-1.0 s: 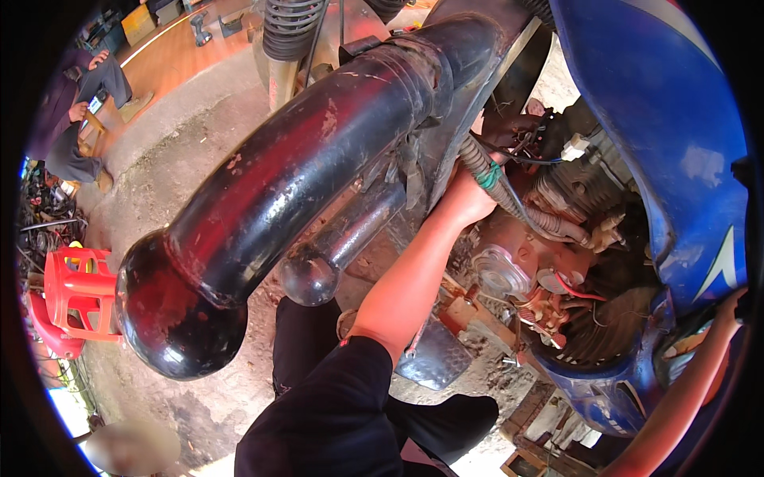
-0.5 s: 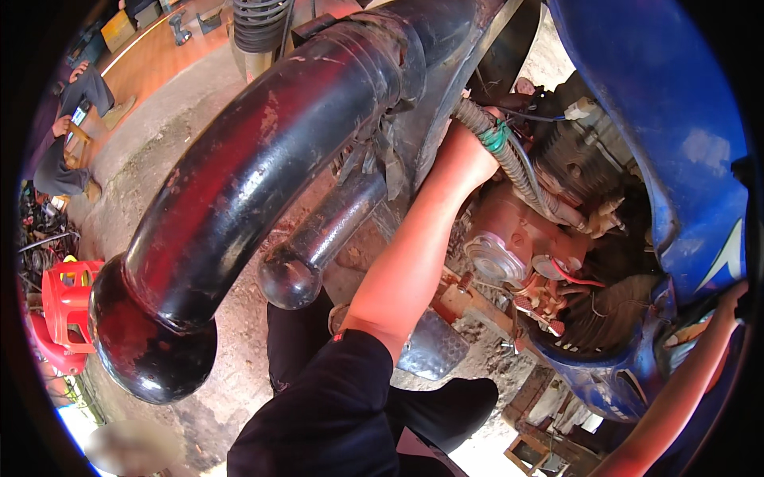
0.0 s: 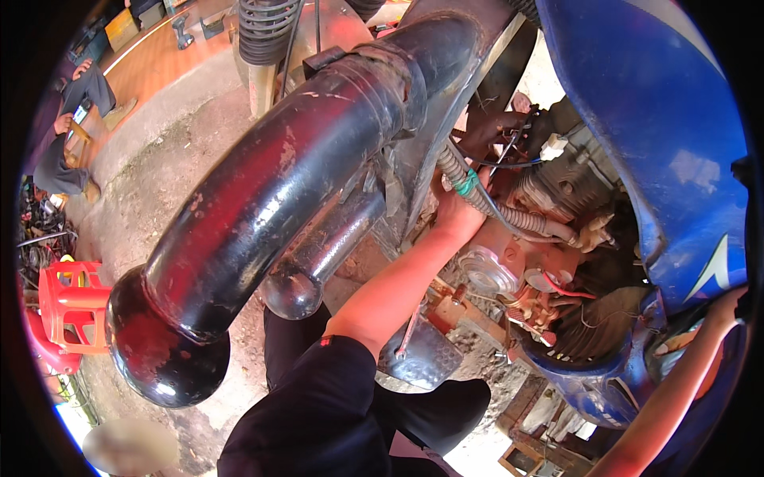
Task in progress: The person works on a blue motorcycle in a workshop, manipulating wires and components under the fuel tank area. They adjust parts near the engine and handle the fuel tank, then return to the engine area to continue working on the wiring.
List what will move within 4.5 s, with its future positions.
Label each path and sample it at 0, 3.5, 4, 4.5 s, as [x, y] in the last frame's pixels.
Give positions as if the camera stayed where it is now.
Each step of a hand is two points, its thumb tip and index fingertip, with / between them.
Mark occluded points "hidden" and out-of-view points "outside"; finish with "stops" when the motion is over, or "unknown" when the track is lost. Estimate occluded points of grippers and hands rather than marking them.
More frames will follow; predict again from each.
left hand: [488, 182]/[491, 155] [485, 172]/[480, 170] [516, 163]/[516, 138] [493, 177]/[494, 164]

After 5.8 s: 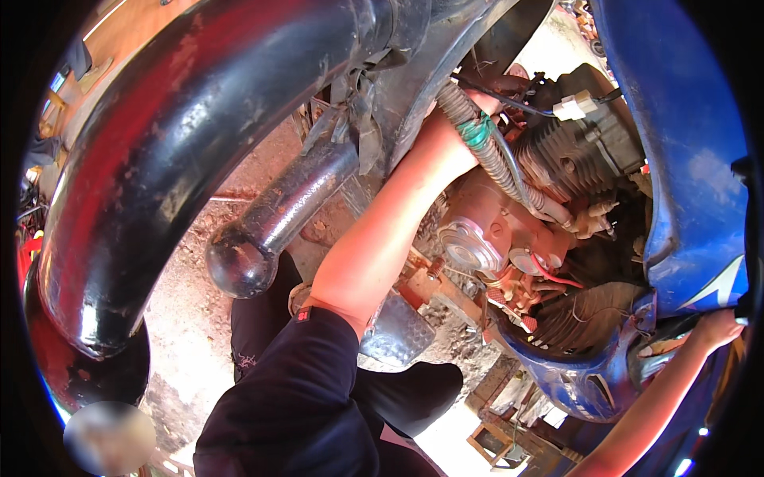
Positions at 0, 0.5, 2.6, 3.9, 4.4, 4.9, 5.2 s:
metal wrench: [511, 98] [503, 109] [490, 106] [503, 103] [499, 114] [512, 108] [512, 108]
left hand: [497, 118]/[511, 101] [470, 148]/[473, 120] [473, 134]/[480, 121] [485, 114]/[481, 108] [473, 142]/[459, 147] [491, 149]/[483, 116] [481, 146]/[483, 120]

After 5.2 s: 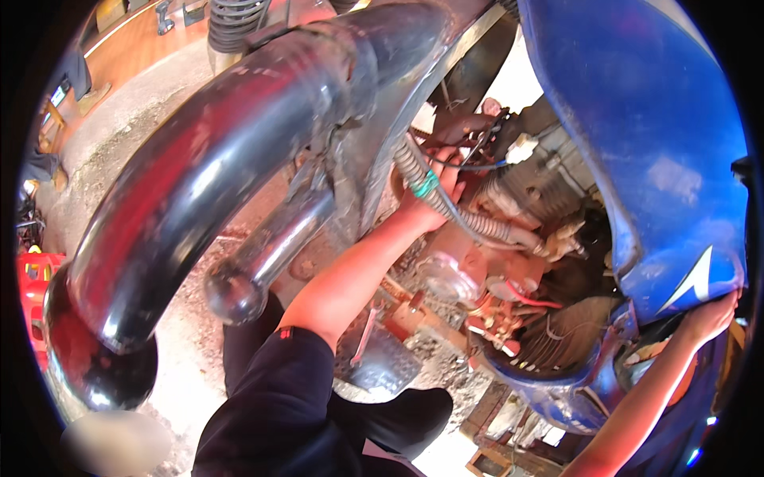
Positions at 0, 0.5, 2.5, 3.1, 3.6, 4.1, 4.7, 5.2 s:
metal wrench: [481, 143] [464, 137] [478, 143] [475, 134] [476, 138] [477, 142] stops
left hand: [453, 183]/[453, 157] [438, 162]/[434, 143] [458, 165]/[457, 160] [461, 155]/[459, 152] [478, 150]/[477, 147] [467, 167]/[469, 151] [461, 165]/[460, 164] [462, 167]/[462, 162]

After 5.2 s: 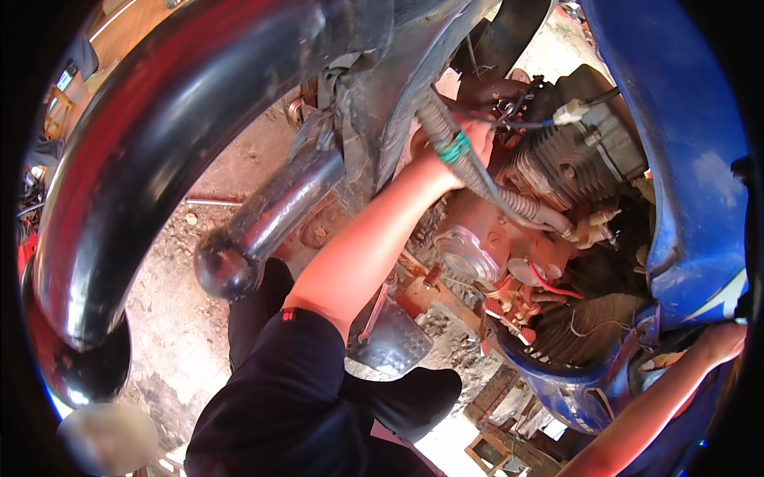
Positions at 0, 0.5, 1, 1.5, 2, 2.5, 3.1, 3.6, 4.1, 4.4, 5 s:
metal wrench: [506, 114] [492, 108] [496, 108] [499, 107] [495, 113] [490, 109] [492, 111] [498, 114] [504, 116] [486, 112] [497, 104]
left hand: [487, 135]/[488, 129] [476, 133]/[483, 114] [499, 113]/[494, 115] [498, 107]/[499, 104] [477, 137]/[478, 126] [476, 134]/[478, 125] [474, 132]/[475, 133] [501, 117]/[492, 121] [485, 150]/[489, 123] [459, 147]/[466, 124] [487, 115]/[489, 117]

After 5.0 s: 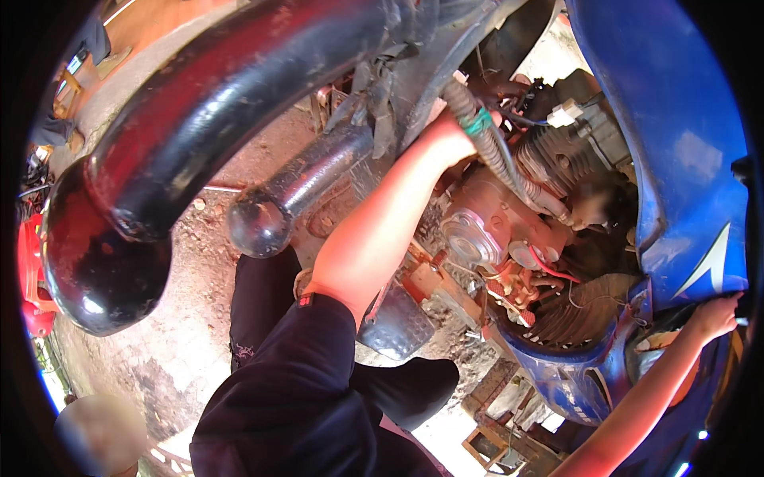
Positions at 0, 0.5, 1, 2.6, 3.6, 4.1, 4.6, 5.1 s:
left hand: [497, 115]/[498, 117] [503, 110]/[499, 112] [489, 150]/[495, 126] [484, 149]/[494, 123] [492, 129]/[493, 125] [496, 133]/[496, 128] [485, 139]/[488, 123] [510, 132]/[509, 127]

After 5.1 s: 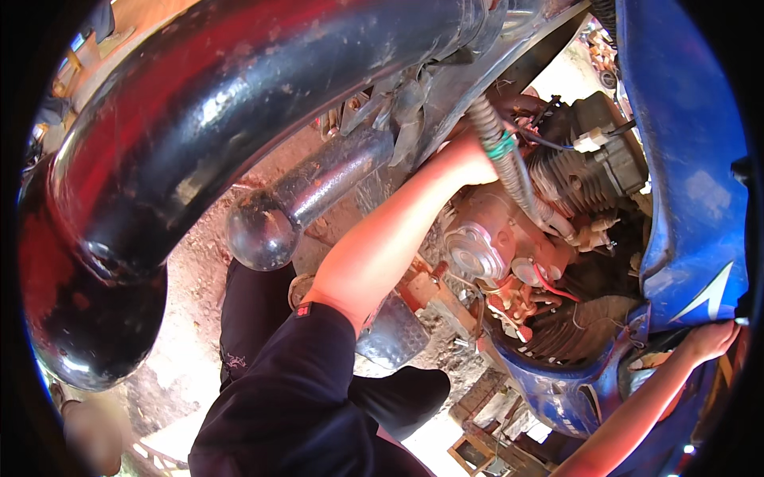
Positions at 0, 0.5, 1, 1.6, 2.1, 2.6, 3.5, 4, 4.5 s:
metal wrench: [529, 124] [528, 129] [507, 125] [518, 127] [528, 129] [509, 127] hidden hidden [523, 127]
left hand: [527, 147]/[527, 143] [534, 129]/[523, 146] [491, 140]/[493, 136] [521, 154]/[533, 127] [496, 155]/[500, 144] [486, 165]/[499, 140] [522, 145]/[517, 134] [533, 140]/[515, 131] [502, 154]/[509, 140]

